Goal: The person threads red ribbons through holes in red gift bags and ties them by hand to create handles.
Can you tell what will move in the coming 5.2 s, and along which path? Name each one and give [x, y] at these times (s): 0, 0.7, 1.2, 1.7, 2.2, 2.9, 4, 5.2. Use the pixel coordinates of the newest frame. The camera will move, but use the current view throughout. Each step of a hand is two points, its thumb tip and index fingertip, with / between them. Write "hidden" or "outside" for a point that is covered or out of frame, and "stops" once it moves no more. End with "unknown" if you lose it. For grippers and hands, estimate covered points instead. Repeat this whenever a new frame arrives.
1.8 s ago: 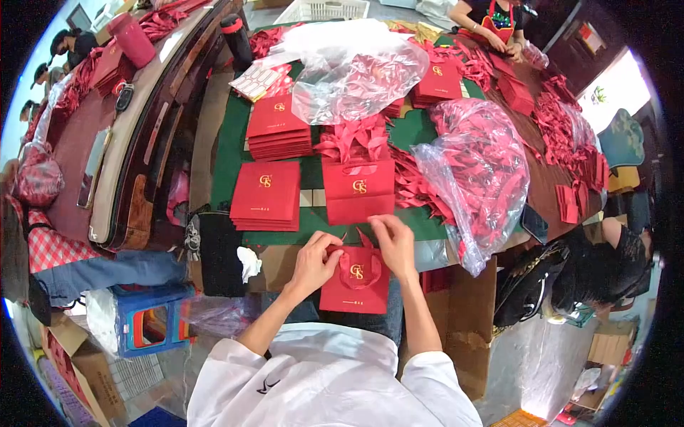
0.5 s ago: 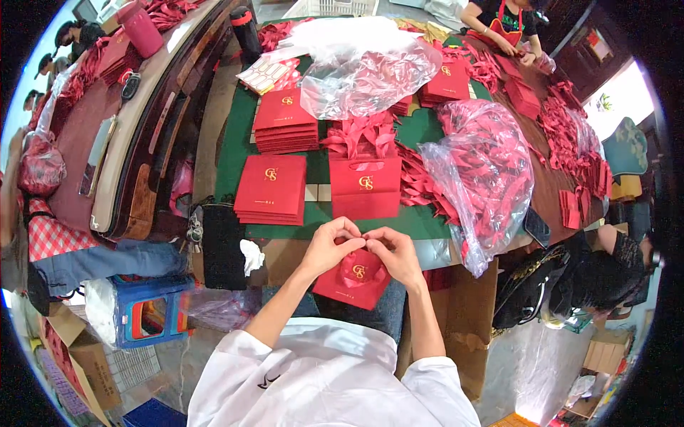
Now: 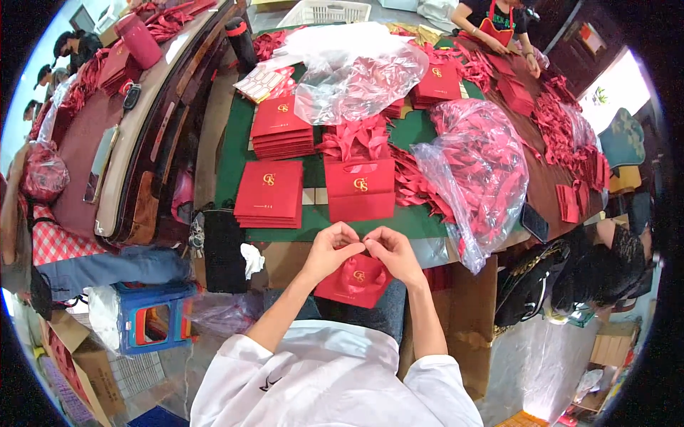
red gift bag with gold logo: [354, 279] [368, 288] [363, 285] [364, 283] [366, 281] [355, 297] [339, 255] [345, 259]
red ribbon: [360, 267] [370, 265] [366, 271] [363, 268] [366, 267] [374, 235] [335, 207] [337, 209]
left hand: [362, 248]/[355, 239] [346, 273]/[331, 241] [355, 263]/[350, 260] [361, 260]/[355, 254] [353, 281]/[352, 248] [346, 301]/[345, 263] [352, 283]/[357, 260] [344, 246]/[344, 224]
right hand: [368, 242]/[366, 241] [373, 238]/[372, 239] [371, 245]/[369, 245] [366, 252]/[364, 249] [375, 251]/[376, 251] [382, 211]/[380, 214] [367, 236]/[368, 224] [363, 256]/[367, 249]

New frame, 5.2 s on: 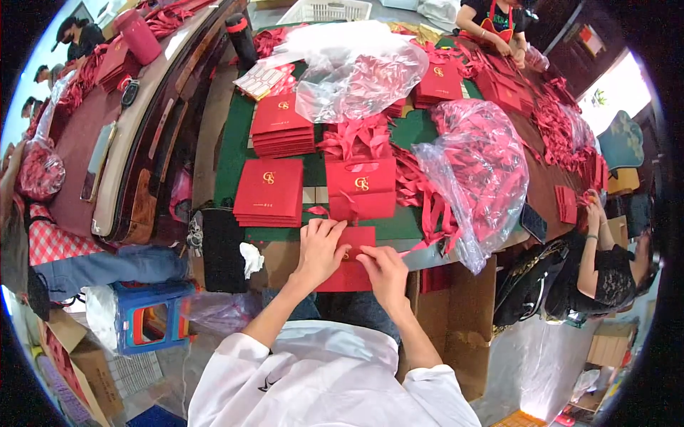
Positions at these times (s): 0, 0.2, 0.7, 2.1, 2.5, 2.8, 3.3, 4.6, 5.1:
red gift bag with gold logo: [346, 258] [345, 262] [347, 267] [345, 273] [342, 270] [351, 272] [356, 260] stops
red ribbon: [338, 208] [336, 211] [335, 215] [343, 225] [348, 224] [355, 227] [366, 218] stops
red ribbon: [417, 246] [414, 246] [414, 247] [420, 246] [416, 251] [372, 256] [375, 239] [373, 256] [381, 240]
left hand: [345, 246]/[346, 224] [346, 250]/[347, 227] [349, 251]/[348, 238] [357, 263]/[357, 256] [358, 259]/[357, 254] [360, 261]/[357, 256] [362, 236]/[360, 227] [343, 265]/[346, 257] [344, 265]/[343, 258]
right hand: [365, 256]/[368, 248] [360, 255]/[362, 247] [365, 254]/[368, 250] [367, 249]/[371, 249] [362, 246]/[363, 246] [376, 227]/[377, 230] [379, 243]/[372, 245] [380, 239]/[384, 233] [348, 263]/[352, 256]

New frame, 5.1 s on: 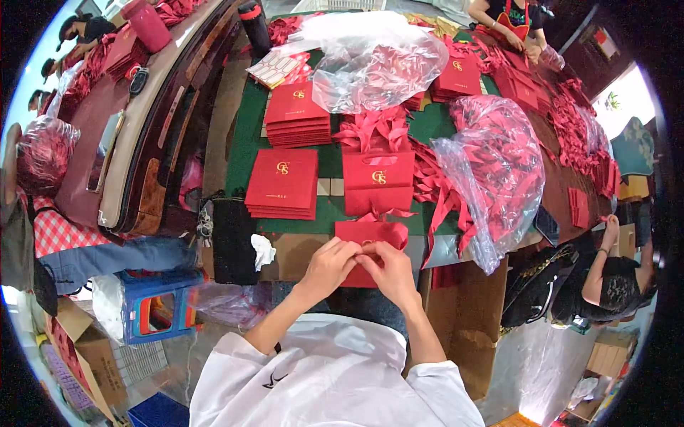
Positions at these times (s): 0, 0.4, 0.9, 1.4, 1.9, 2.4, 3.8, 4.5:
red gift bag with gold logo: [366, 254] [365, 254] [369, 257] [370, 259] [374, 260] [374, 258] [367, 270] [367, 273]
red ribbon: [379, 215] [379, 214] [382, 214] [379, 216] [381, 216] [378, 215] [392, 226] hidden
red ribbon: [395, 235] [399, 235] [397, 228] [390, 232] [389, 231] [387, 231] [375, 261] [373, 257]
left hand: [357, 259]/[357, 252] [353, 257]/[356, 248] [349, 238]/[349, 223] [351, 238]/[350, 232] [348, 238]/[349, 232] [349, 238]/[351, 231] [360, 257]/[362, 250] [362, 253]/[357, 248]
right hand: [361, 258]/[366, 251] [362, 255]/[367, 250] [363, 238]/[368, 237] [364, 243]/[369, 244] [362, 245]/[368, 247] [363, 246]/[369, 247] [369, 245]/[370, 243] [368, 220]/[371, 223]

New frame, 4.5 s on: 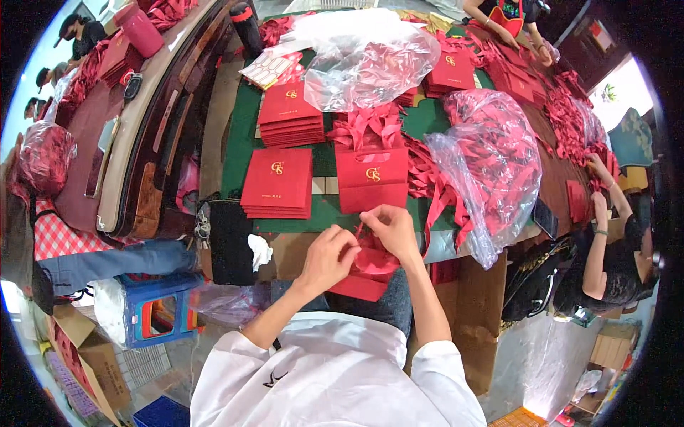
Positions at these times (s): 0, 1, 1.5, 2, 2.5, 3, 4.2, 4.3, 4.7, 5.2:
red gift bag with gold logo: [363, 270] [357, 271] [359, 266] [358, 279] [359, 195] [376, 186] stops
red gift bag with gold logo: [278, 177] [278, 177] [278, 177] [278, 177] [278, 177] [278, 177] [301, 241] [318, 261] [350, 263] [354, 266]
red ribbon: [370, 254] [369, 252] [374, 249] [376, 222] hidden hidden hidden hidden hidden hidden
red ribbon: hidden hidden hidden hidden [433, 214] [433, 214] [433, 214] [433, 214] [431, 231] [421, 224]
left hand: [358, 250]/[353, 245] [366, 228]/[360, 226] [363, 234]/[355, 219] [348, 283]/[335, 240] [336, 193]/[319, 159] [365, 192]/[335, 163] [299, 271]/[308, 263] [320, 288]/[328, 283] [364, 292]/[368, 271] [363, 258]/[360, 232]
right hand: [363, 217]/[367, 220] [374, 224]/[373, 219] [377, 220]/[374, 221] [394, 196]/[393, 198] [395, 222]/[396, 219] [390, 231]/[391, 226] [427, 267]/[421, 252] [426, 267]/[420, 253] [418, 267]/[416, 260] [378, 254]/[381, 248]

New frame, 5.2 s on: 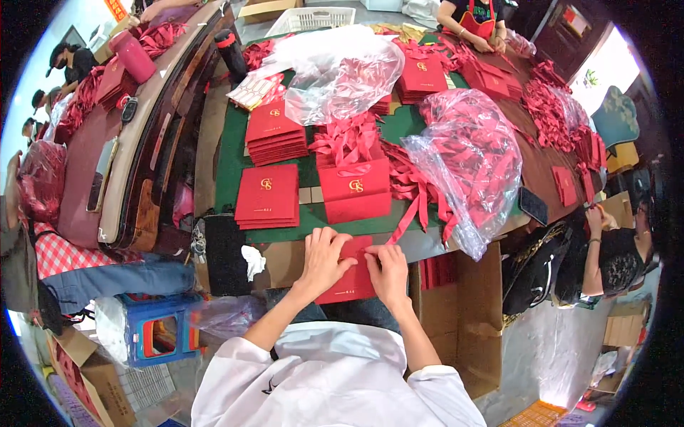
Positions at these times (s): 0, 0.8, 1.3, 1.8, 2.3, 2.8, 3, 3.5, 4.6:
red gift bag with gold logo: [344, 269] [345, 268] [344, 270] [323, 261] stops
red ribbon: [405, 222] [402, 223] [393, 217] [400, 202] stops
crumpled clear plastic bag: [343, 86] [343, 86] [343, 86] [343, 86] [347, 76] [345, 84] [347, 77] [323, 85] [314, 74]
left hand: [354, 263]/[348, 238] [354, 255]/[359, 248] [341, 247]/[343, 236] [320, 234]/[320, 223] [324, 121]/[313, 90] [338, 104]/[335, 91] [373, 114]/[377, 100] [348, 90]/[350, 82] [315, 112]/[312, 102]
right hand: [368, 257]/[370, 251] [367, 256]/[370, 253] [363, 250]/[366, 247] [386, 227]/[388, 222] [389, 234]/[390, 229] [384, 237]/[387, 233] stops

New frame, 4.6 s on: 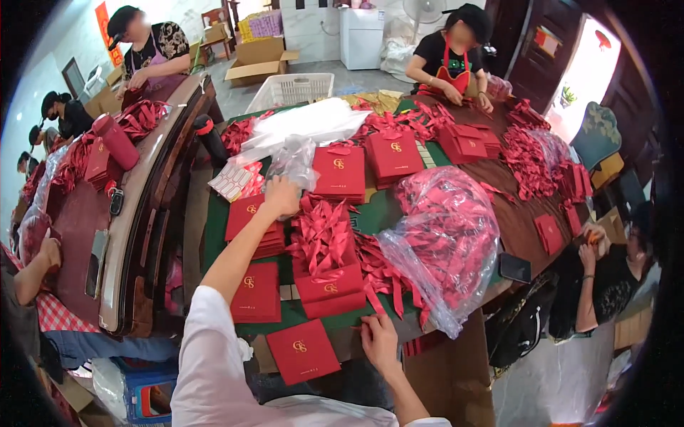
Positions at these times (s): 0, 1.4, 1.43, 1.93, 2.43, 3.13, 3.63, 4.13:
red gift bag with gold logo: [331, 291] [331, 291] [331, 291] [329, 280] [326, 279] [336, 311] [346, 321] hidden
left hand: [295, 202]/[292, 190] [316, 280]/[304, 259] [315, 279]/[305, 259] [310, 270]/[303, 254] [308, 268]/[300, 253] [299, 284]/[306, 268] [318, 301]/[313, 280] [278, 278]/[264, 258]
right hand: [366, 326]/[367, 319] [335, 285]/[358, 262] [334, 284]/[357, 260] [324, 275]/[353, 249] [324, 274]/[352, 251] [333, 322]/[357, 275] [358, 305]/[363, 283] [353, 309]/[356, 287]

